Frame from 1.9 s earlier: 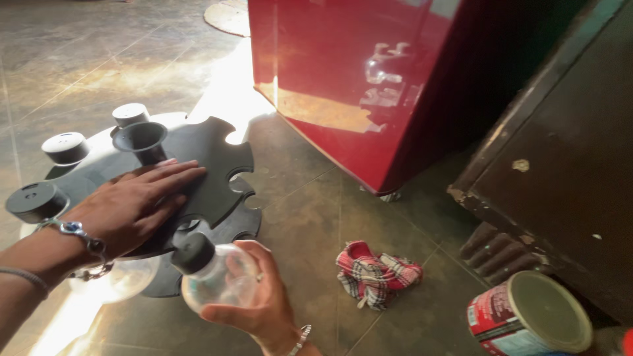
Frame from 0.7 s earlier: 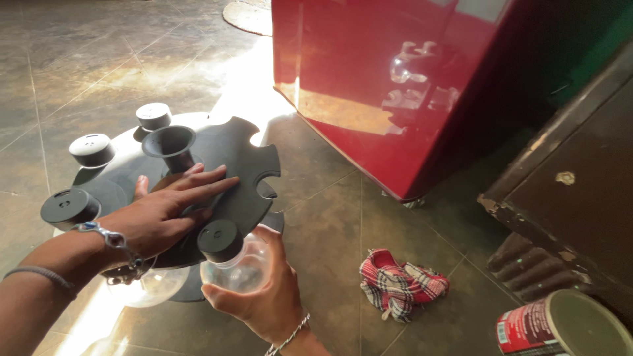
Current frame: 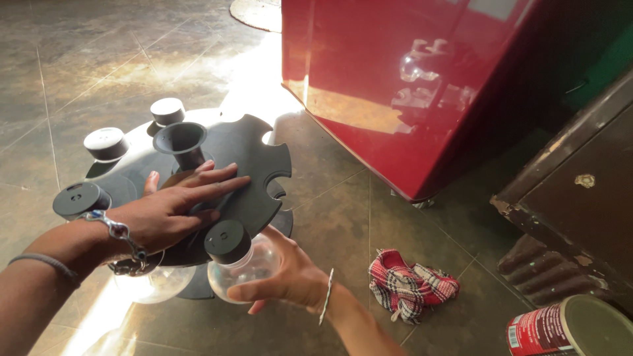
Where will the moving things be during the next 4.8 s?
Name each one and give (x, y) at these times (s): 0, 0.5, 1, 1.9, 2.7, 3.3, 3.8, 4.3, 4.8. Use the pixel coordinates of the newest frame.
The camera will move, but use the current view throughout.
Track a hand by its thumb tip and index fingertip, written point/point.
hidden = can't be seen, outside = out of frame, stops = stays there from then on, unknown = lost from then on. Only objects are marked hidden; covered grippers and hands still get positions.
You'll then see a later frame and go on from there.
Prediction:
black revolving spice rack: (190, 192) (189, 195) (188, 192) (191, 194) (193, 192) (195, 195) (196, 188) (199, 202) (199, 202)
clear round jar with black cap: (240, 264) (238, 265) (241, 258) (230, 268) (229, 252) (198, 268) (149, 258) (102, 248) (102, 248)
left hand: (223, 218)/(248, 183) (226, 216)/(247, 182) (240, 255)/(245, 178) (218, 171)/(173, 158) (221, 165)/(188, 150) (215, 175)/(171, 189) (197, 219)/(173, 200) (36, 315)/(3, 280) outside
right hand: (236, 293)/(236, 231) (208, 291)/(255, 229) (220, 288)/(255, 225) (213, 301)/(227, 222) (203, 276)/(222, 229) (159, 300)/(213, 226) (92, 316)/(194, 238) (71, 338)/(188, 262) outside/(133, 325)

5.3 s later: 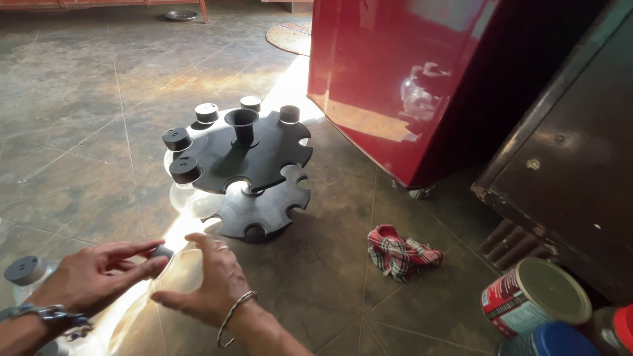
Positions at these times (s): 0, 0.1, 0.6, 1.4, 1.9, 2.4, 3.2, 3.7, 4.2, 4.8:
black revolving spice rack: (244, 163) (244, 163) (244, 163) (244, 154) (247, 152) stops
clear round jar with black cap: (180, 272) (187, 279) (254, 235) (277, 214) (263, 199) (257, 197) (271, 192) (268, 185) stops
left hand: (162, 266)/(157, 253) (166, 260)/(165, 253) (232, 194)/(230, 194) (253, 187)/(264, 158) (255, 161)/(264, 151) (262, 165)/(256, 151) (274, 154)/(262, 148) (272, 138)/(265, 149) (236, 158)/(223, 150) (212, 187)/(242, 218)
right hand: (155, 299)/(192, 235) (158, 300)/(198, 248) (252, 222)/(250, 214) (265, 231)/(276, 203) (238, 224)/(270, 189) (235, 214)/(268, 188) (254, 211)/(269, 185) (252, 209)/(259, 177) (244, 199)/(274, 174) (244, 201)/(274, 171)

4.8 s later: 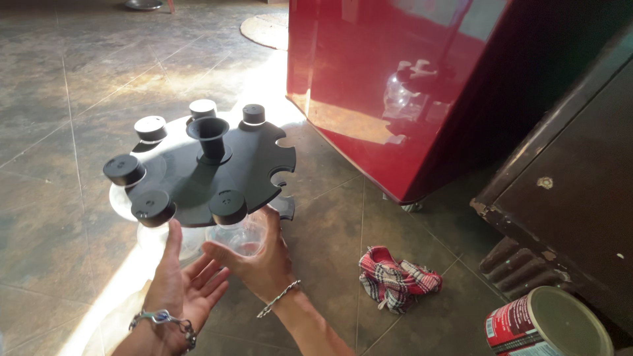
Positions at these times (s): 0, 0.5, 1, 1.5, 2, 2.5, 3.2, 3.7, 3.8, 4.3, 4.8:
left hand: (168, 226)/(214, 256) (191, 226)/(201, 244) (217, 216)/(215, 183) (198, 232)/(200, 174) (197, 208)/(207, 179) (201, 205)/(210, 180) (199, 204)/(216, 179) (201, 215)/(217, 180) (203, 212)/(219, 179) (211, 239)/(217, 201) (238, 233)/(224, 195)
right hand: (209, 249)/(250, 200) (220, 255)/(236, 206) (223, 250)/(237, 206) (227, 248)/(234, 203) (209, 250)/(242, 205) (207, 249)/(236, 206) (211, 252)/(227, 217) (199, 240)/(251, 198) (199, 239)/(253, 203) (205, 248)/(252, 205) (207, 242)/(261, 206)

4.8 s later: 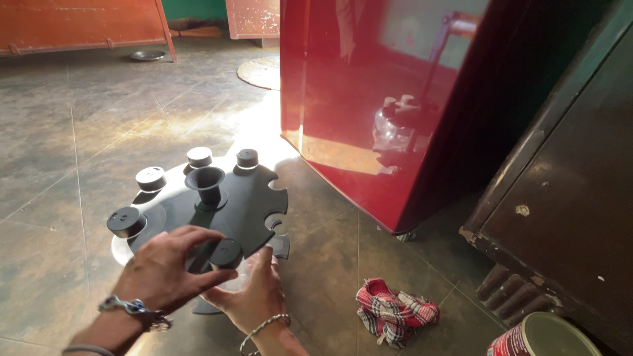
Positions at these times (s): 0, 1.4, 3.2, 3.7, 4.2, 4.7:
black revolving spice rack: (210, 215) (213, 220) (213, 218) (213, 218) (209, 228) (208, 219)
clear round jar with black cap: (231, 271) (217, 281) (134, 256) stops
clear round jar with black cap: hidden hidden hidden hidden (261, 302) (265, 279)
left hand: (231, 278)/(219, 241) (226, 277)/(205, 244) unknown
right hand: (202, 288)/(253, 250) (244, 241)/(239, 249) (169, 281)/(187, 257) (190, 292)/(209, 252) (258, 316)/(272, 278) (257, 296)/(277, 251)

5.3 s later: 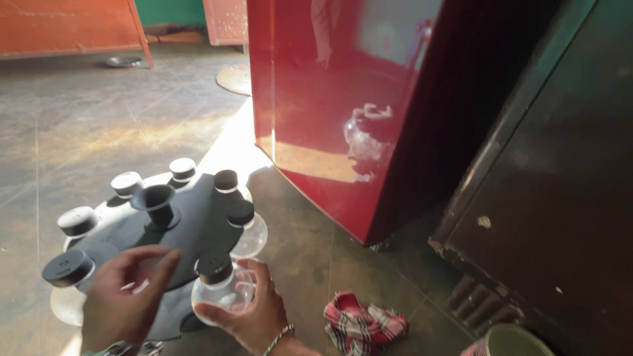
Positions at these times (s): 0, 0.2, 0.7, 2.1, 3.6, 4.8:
clear round jar with black cap: (222, 289) (223, 286) (217, 292) (208, 282) (203, 292) (212, 289)
left hand: (171, 264)/(160, 259) (168, 292)/(158, 317) (162, 246)/(177, 252) (170, 250)/(178, 257) (166, 251)/(174, 257) (174, 251)/(184, 255)
right hand: (202, 310)/(241, 262) (200, 309)/(243, 259) (189, 313)/(244, 266) (180, 308)/(237, 253) (189, 311)/(224, 260) (198, 303)/(227, 259)

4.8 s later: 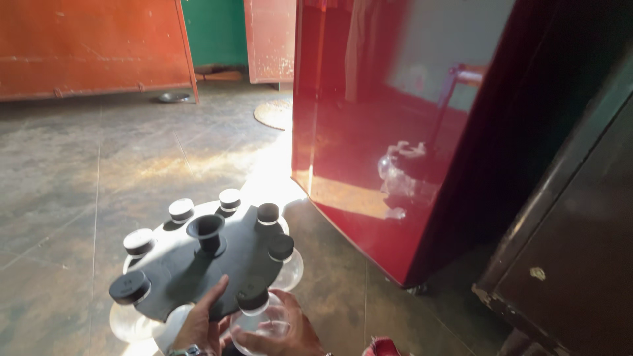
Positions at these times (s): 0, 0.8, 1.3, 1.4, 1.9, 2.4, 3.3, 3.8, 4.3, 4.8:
left hand: (222, 279)/(229, 284) (226, 281)/(239, 284) (225, 283)/(234, 285) (225, 281)/(232, 284) (223, 281)/(233, 287) (220, 281)/(231, 287) (221, 280)/(229, 284) (223, 280)/(227, 287) (217, 281)/(223, 299) (213, 280)/(217, 294)
right hand: (247, 335)/(271, 291) (258, 305)/(281, 282) (261, 323)/(266, 289) (259, 328)/(265, 290) (224, 326)/(282, 297) (248, 344)/(265, 290) (249, 334)/(276, 294) (243, 332)/(280, 287) (224, 335)/(282, 303) (227, 328)/(279, 297)

